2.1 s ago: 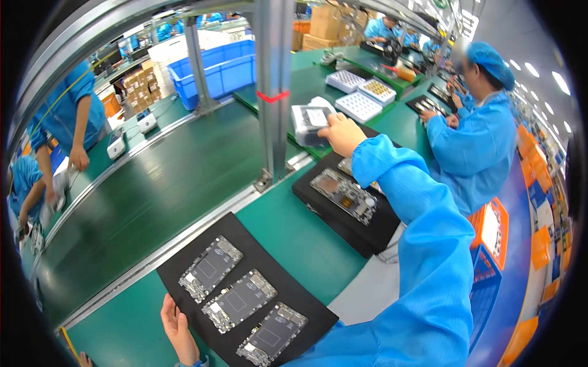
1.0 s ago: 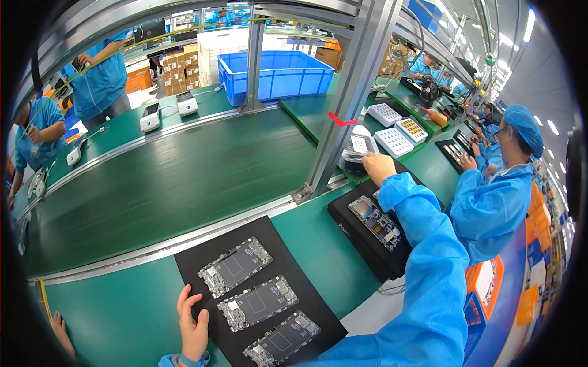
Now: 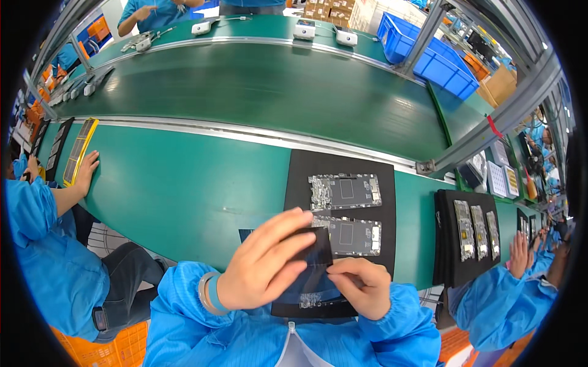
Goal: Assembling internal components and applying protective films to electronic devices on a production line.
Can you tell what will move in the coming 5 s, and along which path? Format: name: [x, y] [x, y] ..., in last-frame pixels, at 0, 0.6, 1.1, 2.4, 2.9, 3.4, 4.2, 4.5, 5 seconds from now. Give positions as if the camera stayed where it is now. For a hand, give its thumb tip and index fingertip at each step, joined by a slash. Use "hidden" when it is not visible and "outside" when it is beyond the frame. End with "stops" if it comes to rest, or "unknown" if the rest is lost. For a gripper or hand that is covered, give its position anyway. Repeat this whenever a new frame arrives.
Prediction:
sheet of black adhesive strips: [303, 264] [293, 272] [303, 285] [318, 281] [323, 270] [319, 270] stops
thin black adhesive strip: hidden hidden hidden [362, 229] [344, 224] stops
thin black adhesive strip: hidden hidden hidden [382, 198] [359, 200] [357, 201] [363, 197] stops
left hand: [299, 260]/[311, 239] [313, 245]/[316, 233] [315, 265]/[313, 260] [326, 276]/[320, 267] [323, 263]/[319, 250] [326, 260]/[319, 249] stops
right hand: [335, 279]/[334, 269] [327, 283]/[325, 276] [348, 282]/[349, 270] [373, 233]/[391, 207] [356, 226]/[370, 205] stops

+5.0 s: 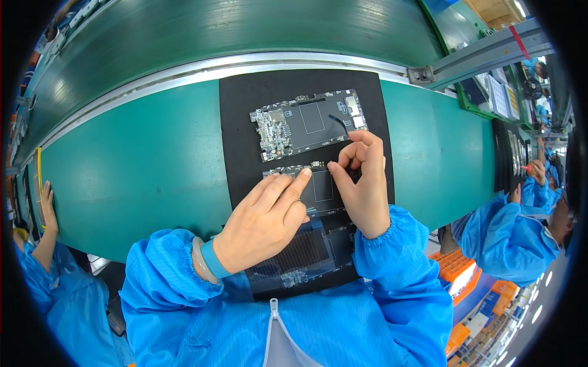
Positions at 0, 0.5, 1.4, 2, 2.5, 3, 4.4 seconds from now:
sheet of black adhesive strips: [291, 253] [287, 255] [285, 304] [292, 304] [296, 301] [299, 302] [249, 219]
circuit board: [318, 188] [318, 188] [318, 188] [318, 188] [318, 188] [318, 188] [342, 183]
thin black adhesive strip: [339, 123] [368, 125] [316, 239] [318, 238] [319, 238] [322, 238] hidden
right hand: [337, 168]/[351, 135] [365, 163]/[383, 129] [333, 234]/[343, 238] [334, 235]/[345, 236] [335, 235]/[345, 237] [341, 232]/[351, 222] [358, 195]/[361, 168]

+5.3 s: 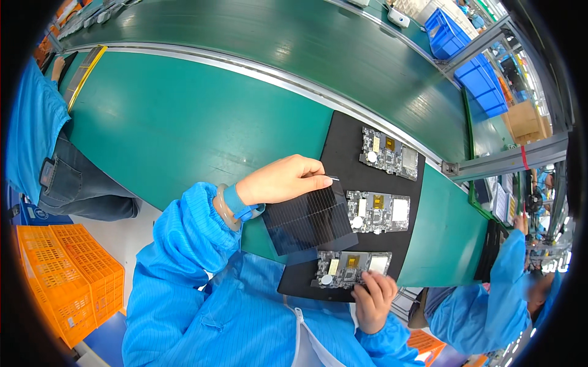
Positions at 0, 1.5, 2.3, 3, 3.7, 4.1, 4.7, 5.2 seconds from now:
sheet of black adhesive strips: [308, 220] [304, 208] hidden hidden hidden hidden hidden hidden
circuit board: [352, 270] [439, 236] stops
left hand: [335, 181]/[318, 189] [314, 154]/[312, 173] unknown
right hand: [361, 298]/[363, 293] [455, 252]/[457, 246] [257, 108]/[252, 117] [265, 122]/[260, 125] [263, 126]/[258, 128] [258, 133]/[253, 134] [250, 150]/[243, 147] [250, 145]/[243, 140]

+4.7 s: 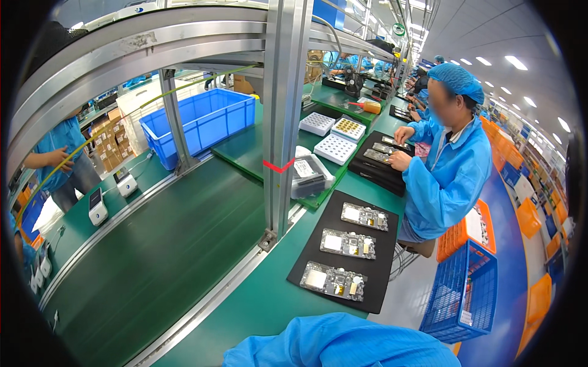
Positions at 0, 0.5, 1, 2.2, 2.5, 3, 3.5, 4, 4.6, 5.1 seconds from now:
sheet of black adhesive strips: hidden hidden hidden hidden hidden hidden [239, 336] [251, 351] [254, 353] outside
right hand: outside outside outside outside outside outside outside [197, 366]/outside outside outside

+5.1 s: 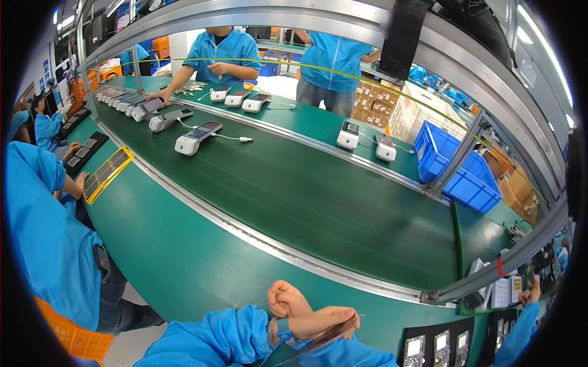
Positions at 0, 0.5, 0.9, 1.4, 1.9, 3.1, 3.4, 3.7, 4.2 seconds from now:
sheet of black adhesive strips: [323, 339] [328, 336] [327, 336] [329, 334] [325, 337] [152, 230] [174, 246] [250, 312] outside
black foam tray: [84, 152] [84, 152] [84, 152] [84, 152] [84, 152] [140, 198] [140, 207] [174, 260] [245, 313]
circuit board: hidden hidden hidden hidden [149, 197] [153, 192] [153, 200] [201, 245] [286, 296]
circuit board: hidden hidden hidden hidden [132, 190] [136, 193] [135, 201] [174, 249] [250, 300]
circuit board: hidden hidden hidden hidden [116, 180] [123, 190] [118, 201] [146, 250] [213, 302]
left hand: [355, 309]/[361, 327] [357, 307]/[363, 324] [358, 307]/[364, 326] [358, 306]/[364, 326] [358, 305]/[364, 324] [127, 232]/[139, 229] [150, 232]/[162, 229] [219, 293]/[233, 291] [217, 355]/[230, 361]
right hand: [279, 297]/[277, 290] [279, 297]/[276, 288] [280, 296]/[276, 287] [279, 295]/[275, 287] [280, 295]/[275, 287] [274, 291]/[269, 285] [274, 288]/[268, 283] [298, 276]/[275, 275] [327, 328]/[336, 302]

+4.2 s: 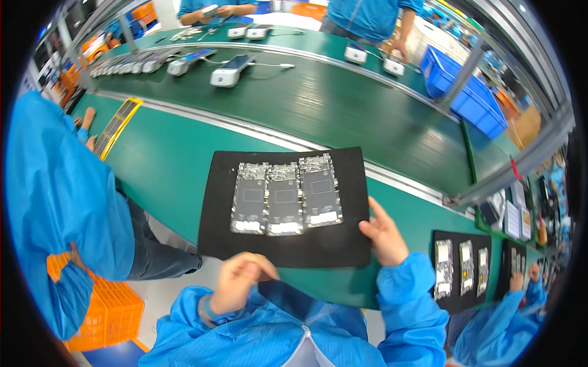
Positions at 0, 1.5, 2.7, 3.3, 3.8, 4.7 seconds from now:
sheet of black adhesive strips: [289, 298] [291, 253] [310, 278] [328, 284] [333, 292] [333, 256]
black foam tray: [284, 207] [362, 238] stops
circuit board: [320, 190] [359, 198] stops
circuit board: [284, 199] [371, 227] [369, 237] stops
circuit board: [250, 198] [369, 275] stops
left hand: [259, 265]/[272, 272] [268, 211]/[279, 223] [307, 256]/[309, 258] [338, 275]/[336, 257] [336, 282]/[329, 277] [346, 244]/[342, 238]
right hand: [362, 225]/[366, 197] [375, 282]/[375, 248] [383, 261]/[386, 225] [338, 297]/[341, 284] [358, 284]/[357, 268] [392, 186]/[413, 164]

